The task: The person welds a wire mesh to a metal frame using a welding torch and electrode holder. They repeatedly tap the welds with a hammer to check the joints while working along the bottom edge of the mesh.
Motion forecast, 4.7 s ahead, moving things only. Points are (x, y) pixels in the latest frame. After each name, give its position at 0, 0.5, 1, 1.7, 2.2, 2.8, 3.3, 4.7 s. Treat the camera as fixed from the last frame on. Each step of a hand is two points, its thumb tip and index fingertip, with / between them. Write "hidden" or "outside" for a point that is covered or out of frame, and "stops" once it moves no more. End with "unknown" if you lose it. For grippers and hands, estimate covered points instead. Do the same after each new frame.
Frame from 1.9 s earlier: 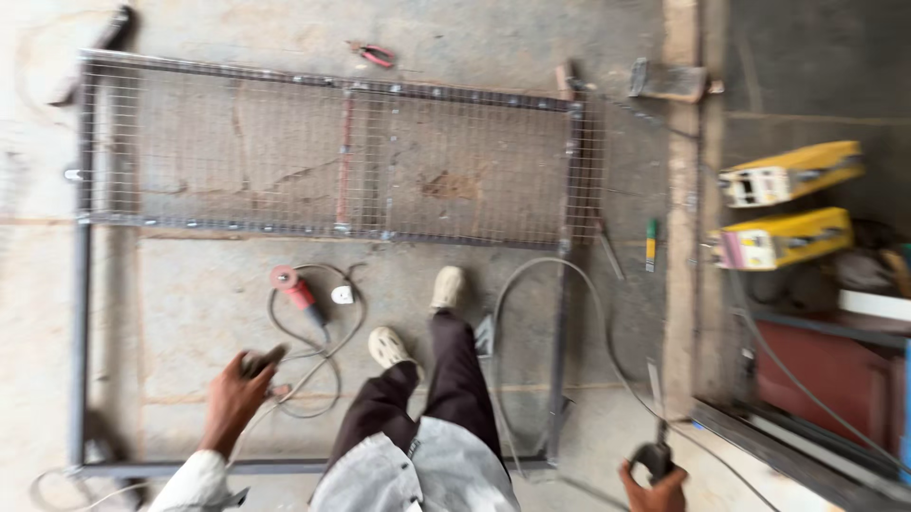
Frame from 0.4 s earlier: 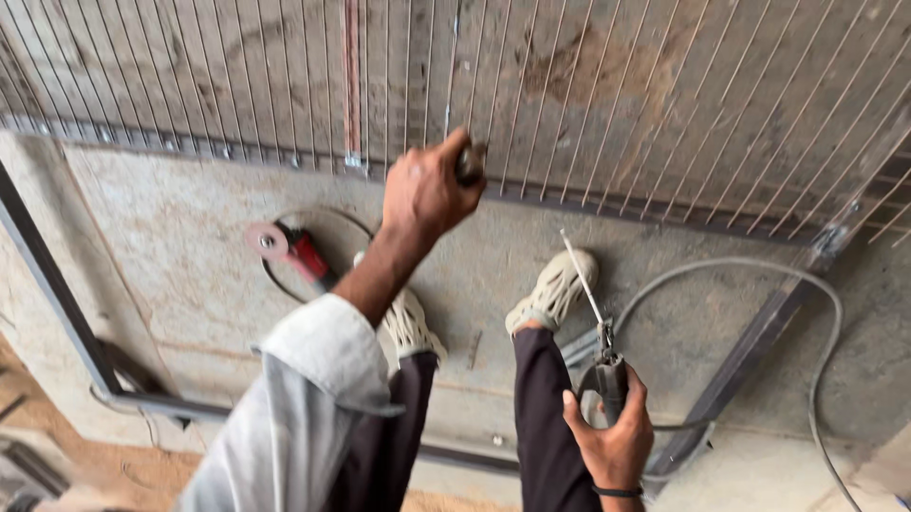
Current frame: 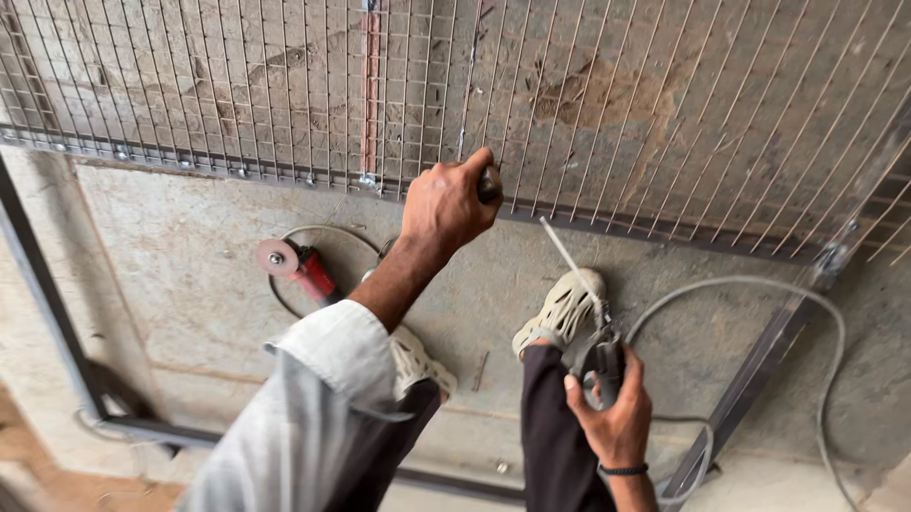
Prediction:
small sledge hammer with wooden handle: (488, 183) (470, 166) (415, 161) (518, 252) (551, 227) (527, 221) (562, 238) (634, 219)
black electrode holder with welding rod: (605, 361) (643, 314) (693, 327) (670, 324) stops
left hand: (494, 185)/(485, 172) (485, 170)/(466, 162) (412, 149)/(407, 144) (525, 217)/(518, 242) (575, 106)/(593, 44) (566, 106)/(584, 54) stops
right hand: (569, 377)/(617, 341) (605, 333)/(657, 300) (665, 318)/(716, 333) (526, 261)/(556, 234) (535, 249)/(538, 245) (523, 248)/(532, 248) (541, 255)/(543, 247) (616, 252)/(609, 262)

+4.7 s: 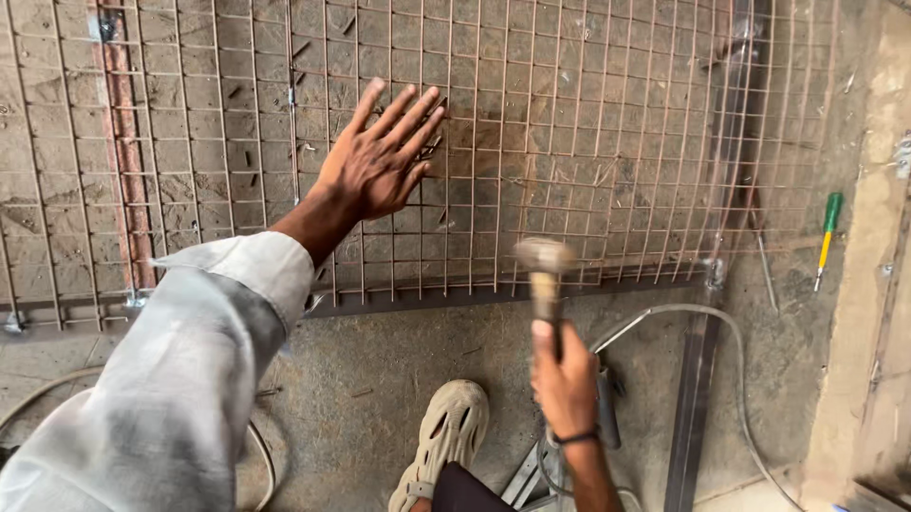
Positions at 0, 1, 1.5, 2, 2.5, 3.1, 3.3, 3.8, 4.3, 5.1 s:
small sledge hammer with wooden handle: (545, 287) (652, 294) (590, 321) (520, 380) (515, 378) (493, 385) (420, 349) (345, 281) (381, 272) (420, 278)
black electrode holder with welding rod: (606, 401) (606, 401) (606, 401) (606, 401) (606, 401) (606, 401) (609, 385) (621, 397) (676, 431) (490, 442)
left hand: (436, 163)/(447, 102) (448, 156)/(456, 88) (449, 159)/(457, 90) (458, 165)/(468, 95) (463, 168)/(471, 98) (500, 398)/(489, 363) (416, 367)/(410, 333) (372, 291)/(326, 263) (381, 291)/(355, 264) (418, 303)/(391, 273)
right hand: (539, 332)/(532, 345) (620, 324)/(605, 333) (578, 355)/(557, 371) (517, 403)/(539, 393) (510, 408)/(529, 399) (508, 427)/(524, 397) (586, 383)/(638, 381) (606, 387)/(637, 402) (640, 428)/(657, 425) (465, 465)/(507, 399)

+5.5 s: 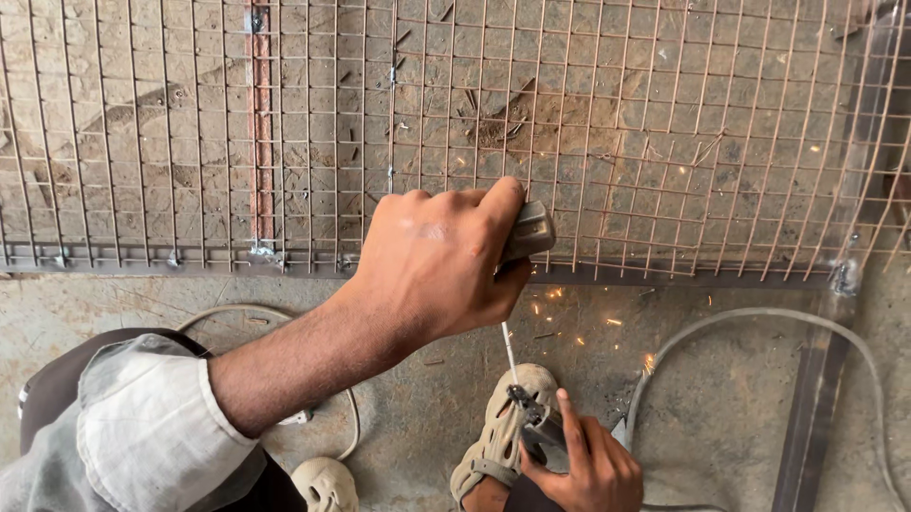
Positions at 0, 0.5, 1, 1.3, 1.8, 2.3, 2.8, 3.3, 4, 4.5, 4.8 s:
small sledge hammer with wooden handle: (525, 232) (519, 229) (514, 230) (514, 230) (513, 230) (512, 232) (511, 231) (510, 228) (510, 229) (524, 235) (563, 232)
black electrode holder with welding rod: (545, 432) (536, 428) (536, 434) (536, 433) (531, 424) (535, 427) (532, 425) (534, 427) (534, 424) (599, 400) (656, 420)
left hand: (516, 258)/(486, 224) (513, 260)/(478, 220) (510, 258)/(473, 225) (508, 259)/(474, 222) (507, 259)/(472, 219) (507, 260)/(473, 220) (505, 259)/(468, 224) (501, 261)/(467, 223) (502, 257)/(468, 223) (515, 265)/(486, 227) (545, 250)/(531, 203)
right hand: (525, 439)/(563, 384) (523, 437)/(554, 386) (518, 439)/(553, 389) (519, 439)/(554, 387) (517, 435)/(551, 385) (518, 437)/(556, 386) (515, 435)/(550, 383) (517, 439)/(554, 386) (515, 437)/(554, 383) (575, 437)/(622, 368) (604, 472)/(680, 378)

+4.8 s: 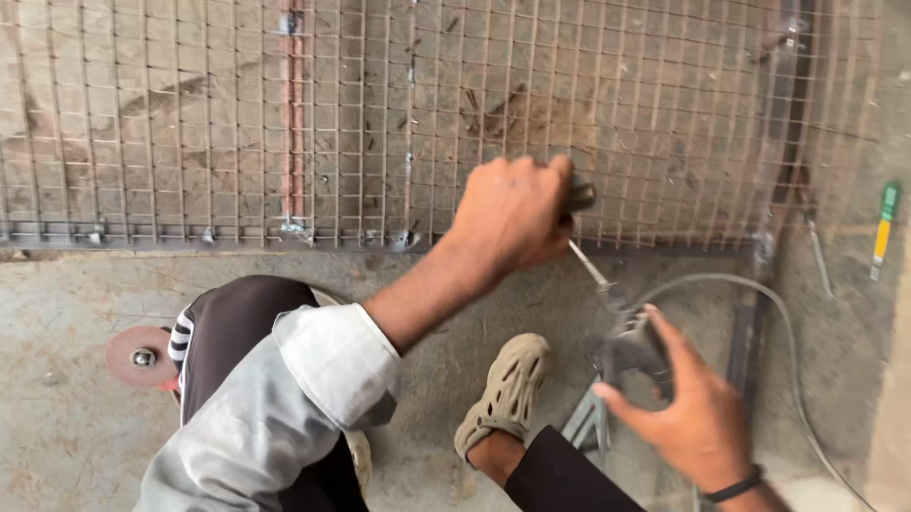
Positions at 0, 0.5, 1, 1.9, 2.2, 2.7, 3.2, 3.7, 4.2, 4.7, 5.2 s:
small sledge hammer with wooden handle: (576, 198) (530, 200) (540, 188) (544, 193) (542, 191) (542, 193) (540, 191) (528, 201) (524, 204) (515, 205) (507, 211)
black electrode holder with welding rod: (641, 348) (496, 381) (496, 373) (507, 375) (489, 374) (487, 372) (482, 371) (476, 366) (472, 368) stops
left hand: (563, 212)/(552, 176) (538, 224)/(520, 203) (538, 209)/(524, 199) (544, 215)/(525, 199) (543, 210)/(524, 199) (543, 212)/(521, 201) (542, 210)/(520, 191) (525, 225)/(508, 204) (522, 225)/(505, 210) (516, 223)/(500, 203) (506, 229)/(491, 211)
right hand: (605, 389)/(658, 311) (470, 403)/(508, 351) (472, 392)/(505, 346) (474, 385)/(530, 346) (462, 389)/(491, 352) (465, 387)/(491, 348) (460, 386)/(487, 346) (453, 381)/(481, 342) (450, 378)/(477, 344) stops

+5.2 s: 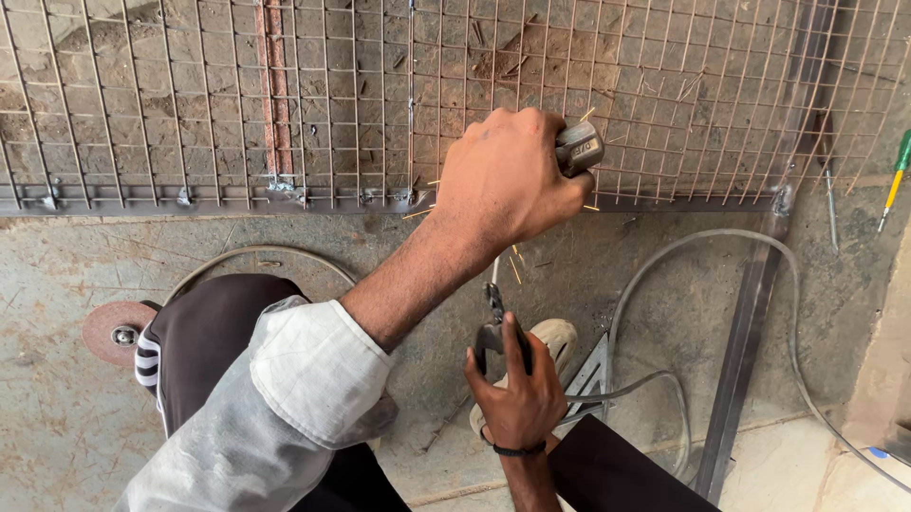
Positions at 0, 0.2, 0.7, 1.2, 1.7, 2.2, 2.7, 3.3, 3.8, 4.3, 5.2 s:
small sledge hammer with wooden handle: (576, 149) (570, 154) (550, 155) (529, 160) (520, 174) (524, 182) (540, 153) (553, 157) (525, 139) (559, 186) (656, 146)
black electrode holder with welding rod: (500, 340) (494, 338) (483, 331) (480, 332) (481, 335) (630, 332) (639, 336) (585, 335) (613, 323) (612, 338) (599, 350)
left hand: (578, 174)/(551, 151) (570, 181)/(543, 158) (547, 180)/(527, 164) (531, 185)/(507, 161) (517, 193)/(501, 178) (517, 198)/(507, 187) (550, 176)/(544, 162) (564, 176)/(546, 168) (540, 150)/(533, 152) (564, 206)/(559, 193) (658, 172)/(636, 163)
right hand: (473, 351)/(508, 315) (468, 351)/(502, 315) (459, 346)/(491, 307) (455, 342)/(493, 309) (451, 344)/(495, 313) (598, 349)/(642, 300) (613, 363)/(643, 311) (558, 350)/(596, 306) (572, 332)/(633, 300) (569, 345)/(633, 316) (565, 359)/(619, 326)

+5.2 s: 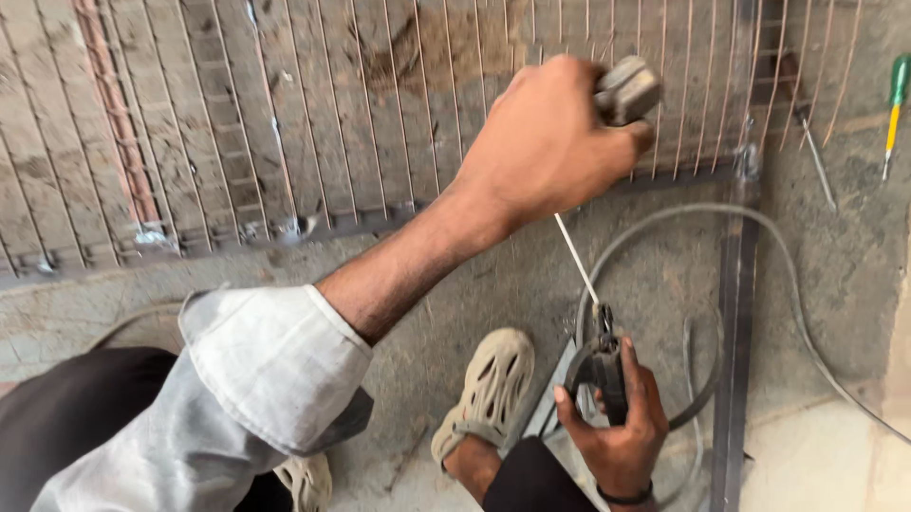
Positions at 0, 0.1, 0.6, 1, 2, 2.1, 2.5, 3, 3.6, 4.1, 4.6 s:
small sledge hammer with wooden handle: (622, 95) (624, 106) (555, 147) (571, 153) (578, 209) (568, 202) (532, 187) (537, 201) (566, 190) (596, 186) (602, 177)
black electrode holder with welding rod: (605, 370) (608, 367) (638, 371) (649, 372) (685, 357) (683, 352) (678, 344) (663, 350) (677, 351) (713, 349) (745, 360)
left hand: (629, 130)/(601, 125) (625, 146)/(605, 137) (582, 165)/(565, 154) (612, 169)/(588, 177) (644, 231)/(619, 214) (635, 225)/(610, 208) (550, 229)/(546, 215) (559, 247)/(551, 232) (618, 213)/(602, 210) (680, 180)/(652, 188) (687, 166)/(655, 166)
right hand: (563, 386)/(626, 336) (563, 386)/(629, 338) (586, 379)/(661, 339) (597, 380)/(673, 338) (639, 367)/(717, 337) (636, 361)/(719, 332) (636, 356)/(709, 329) (624, 358)/(695, 328) (635, 362)/(710, 331) (667, 352)/(717, 337) (705, 352)/(793, 352)

